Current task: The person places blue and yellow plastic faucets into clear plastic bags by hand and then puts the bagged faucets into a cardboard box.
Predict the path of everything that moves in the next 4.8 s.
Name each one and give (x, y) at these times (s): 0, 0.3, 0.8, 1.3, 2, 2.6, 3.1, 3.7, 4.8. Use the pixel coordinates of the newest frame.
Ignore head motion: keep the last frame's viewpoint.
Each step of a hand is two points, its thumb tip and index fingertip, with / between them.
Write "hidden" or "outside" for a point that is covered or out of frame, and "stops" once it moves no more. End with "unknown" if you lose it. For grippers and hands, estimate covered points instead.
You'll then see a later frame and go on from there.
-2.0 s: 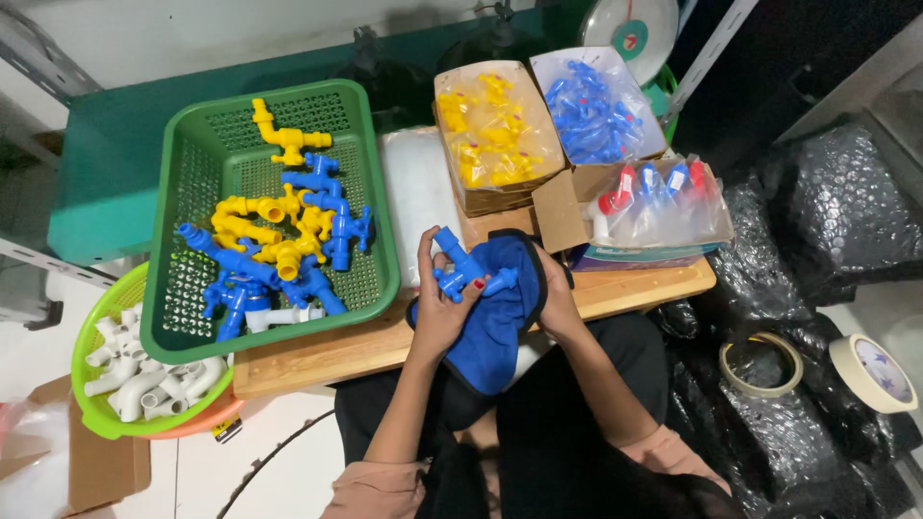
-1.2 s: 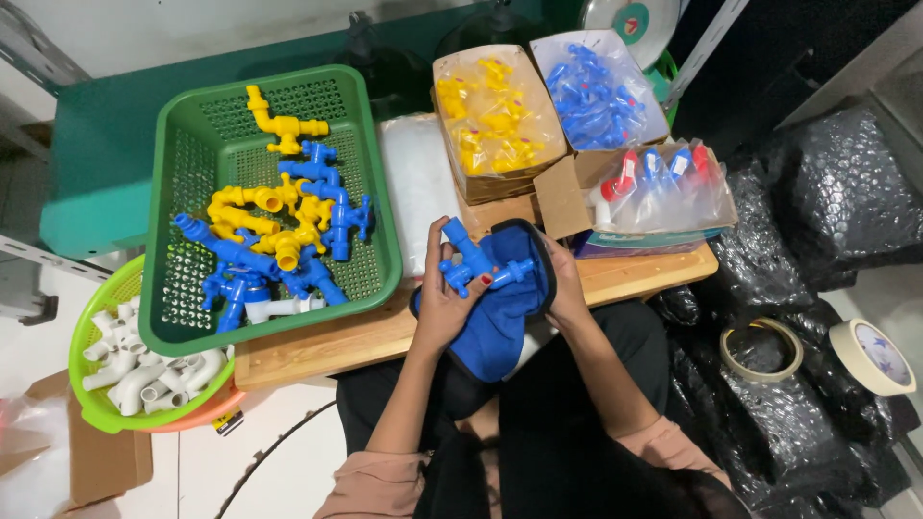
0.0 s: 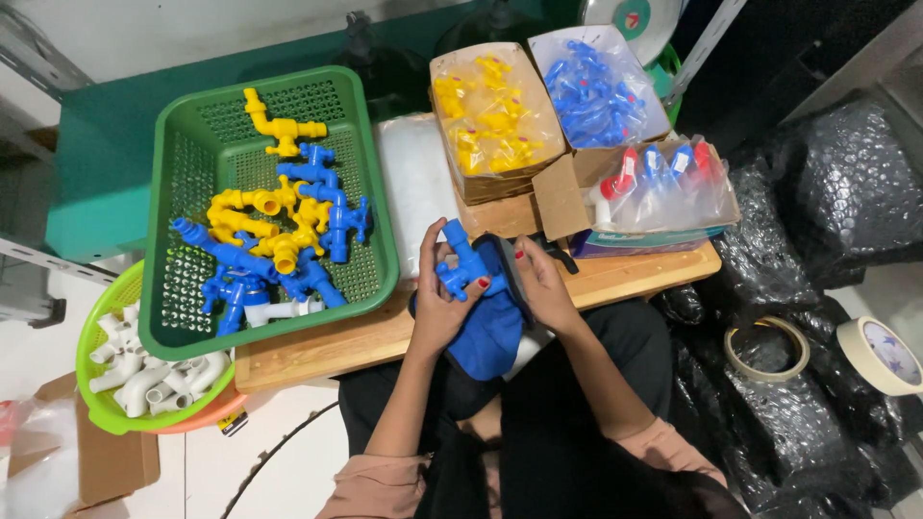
left hand: (483, 279)/(437, 225) (507, 295)/(432, 219) (472, 286)/(441, 229) (461, 276)/(448, 229) (461, 268)/(443, 229) (478, 281)/(474, 251) (471, 268)/(461, 240) (471, 265)/(475, 253) (483, 269)/(483, 254)
right hand: (520, 246)/(518, 267) (533, 241)/(519, 238) (534, 246)/(520, 249) (496, 273)/(503, 278) (497, 279)/(514, 259) (502, 273)/(513, 263) (504, 269)/(512, 236) (514, 255)/(517, 241) (515, 255)/(527, 249)

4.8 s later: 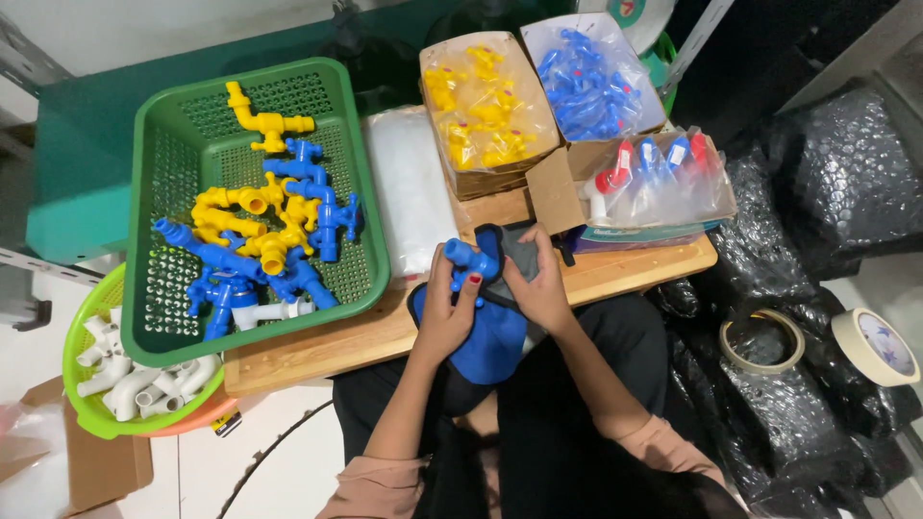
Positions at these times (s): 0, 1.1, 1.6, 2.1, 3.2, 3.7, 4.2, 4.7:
blue plastic faucet: (473, 262) (479, 256) (486, 256) (481, 270) (485, 273) (480, 269) (476, 282) (478, 284)
left hand: (475, 268)/(476, 252) (499, 282)/(447, 231) (487, 279)/(471, 235) (473, 288)/(470, 236) (474, 292)/(485, 249) (463, 287)/(477, 245) (460, 301)/(472, 257) (462, 301)/(478, 260)
right hand: (509, 252)/(520, 246) (520, 256)/(531, 249) (518, 257)/(539, 255) (546, 266)/(536, 236) (528, 248)/(508, 250) (508, 277)/(503, 246) (497, 293)/(490, 270) (499, 291)/(488, 262)

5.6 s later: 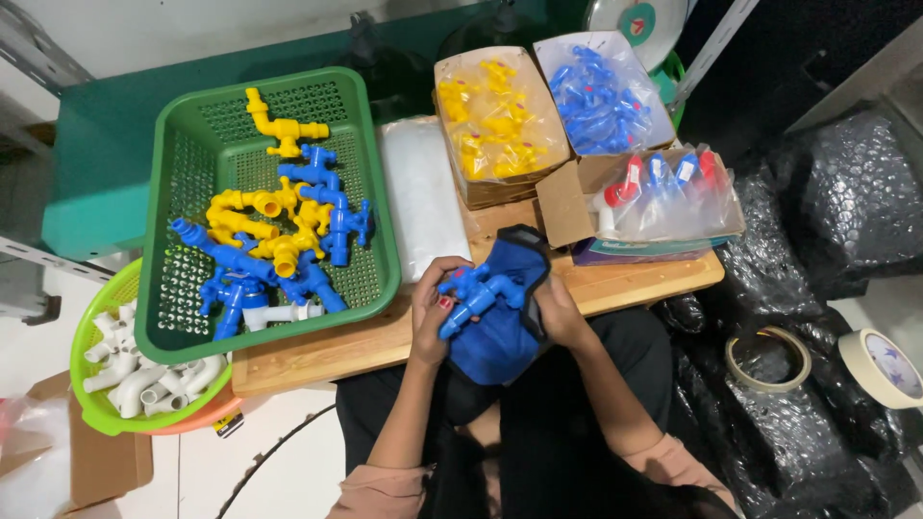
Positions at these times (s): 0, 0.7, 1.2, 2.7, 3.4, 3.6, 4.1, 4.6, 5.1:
blue plastic faucet: (477, 296) (486, 269) (514, 271) (506, 250) (509, 252) (506, 253) (513, 269) (503, 272) (506, 288)
blue and gray cloth: (500, 313) (524, 298) (503, 318) stops
left hand: (446, 299)/(469, 266) (479, 282)/(459, 268) (487, 314)/(494, 280) (481, 283)/(487, 268) (482, 281)/(489, 272) (480, 277)/(488, 268) (483, 276)/(496, 275) (469, 268)/(483, 268) (481, 268)/(496, 280)
right hand: (531, 263)/(518, 302) (521, 297)/(531, 240) (503, 296)/(500, 273) (509, 267)/(503, 271) (518, 267)/(505, 265) (525, 264)/(515, 273) (510, 277)/(508, 263) (516, 298)/(519, 253) (506, 291)/(507, 269)

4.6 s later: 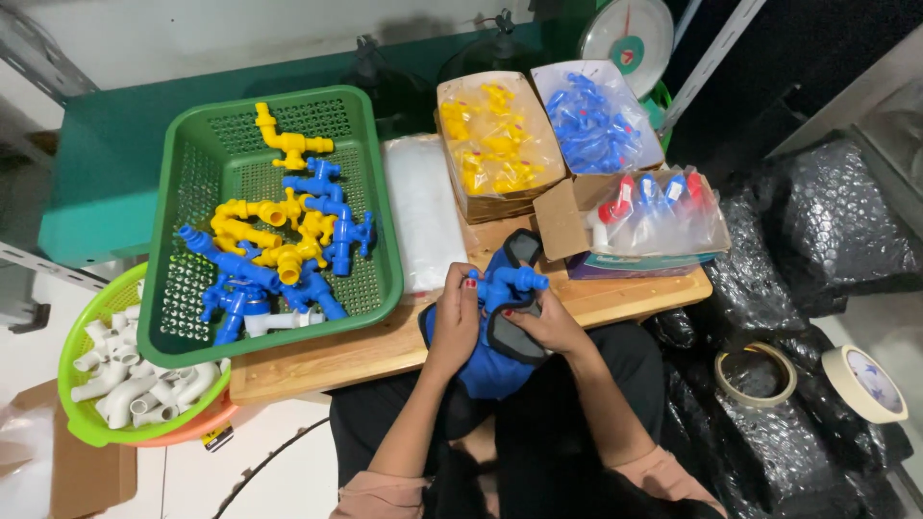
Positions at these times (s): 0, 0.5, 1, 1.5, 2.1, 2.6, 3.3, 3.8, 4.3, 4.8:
blue plastic faucet: (502, 285) (505, 301) (499, 299) (496, 294) (496, 295) (493, 299) (491, 309) (498, 306) (500, 295) (499, 289)
blue and gray cloth: (500, 326) (499, 329) (497, 327) (499, 330) (498, 330) (495, 335) (491, 341) stops
left hand: (469, 281)/(482, 281) (481, 281)/(495, 293) (469, 279)/(485, 291) (467, 273)/(483, 288) (470, 273)/(485, 288) (471, 271)/(487, 292) (481, 273)/(492, 303) (472, 275)/(501, 281) (471, 275)/(499, 289) (465, 270)/(496, 293)
right hand: (513, 312)/(516, 268) (503, 306)/(504, 284) (480, 331)/(498, 311) (493, 304)/(500, 302) (491, 303)/(489, 299) (495, 310)/(508, 304) (487, 331)/(504, 284) (529, 290)/(516, 291) (514, 287)/(514, 287) (500, 293)/(512, 286)

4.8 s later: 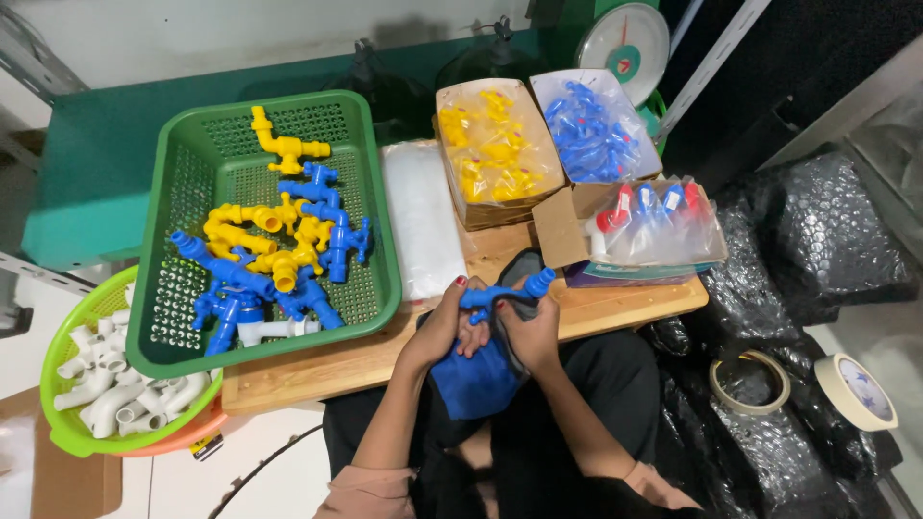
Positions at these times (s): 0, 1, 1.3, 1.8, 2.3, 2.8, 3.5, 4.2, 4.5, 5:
blue plastic faucet: (496, 296) (490, 291) (473, 279) (498, 315) (491, 311) (499, 308) (494, 289) (498, 304) stops
blue and gray cloth: (486, 352) (485, 347) (491, 334) (491, 344) (490, 338) (487, 345) stops
left hand: (462, 277)/(494, 300) (455, 273)/(484, 290) (472, 308)/(453, 253) (471, 321)/(478, 264) (475, 293)/(476, 268) (493, 299)/(472, 258) (486, 290)/(488, 260) (490, 291)/(498, 268) (494, 299)/(502, 269) (470, 315)/(494, 263)
right hand: (497, 300)/(509, 293) (499, 306)/(502, 288) (522, 289)/(523, 286) (548, 280)/(523, 268) (518, 292)/(511, 275) (528, 284)/(516, 288) (532, 278)/(518, 285) (517, 296)/(517, 286) (523, 286)/(517, 284) (531, 282)/(526, 285)

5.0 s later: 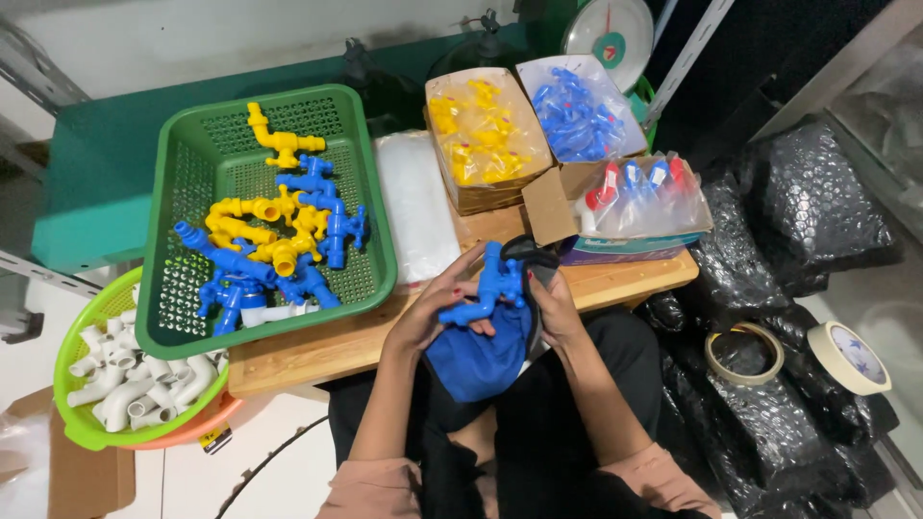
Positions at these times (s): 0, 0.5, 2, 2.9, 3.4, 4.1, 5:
blue plastic faucet: (490, 287) (488, 276) (480, 279) (479, 273) (484, 274) (489, 267) (481, 265)
left hand: (463, 293)/(486, 244) (496, 310)/(490, 253) (470, 282)/(479, 258) (476, 280)/(485, 281) (482, 280)/(491, 282) (483, 270)/(489, 284) (464, 257)/(479, 277)
right hand: (524, 263)/(520, 267) (523, 258)/(517, 264) (514, 272)/(509, 273) (504, 282)/(501, 288) (513, 278)/(507, 298) (513, 272)/(515, 300) (498, 285)/(497, 269)

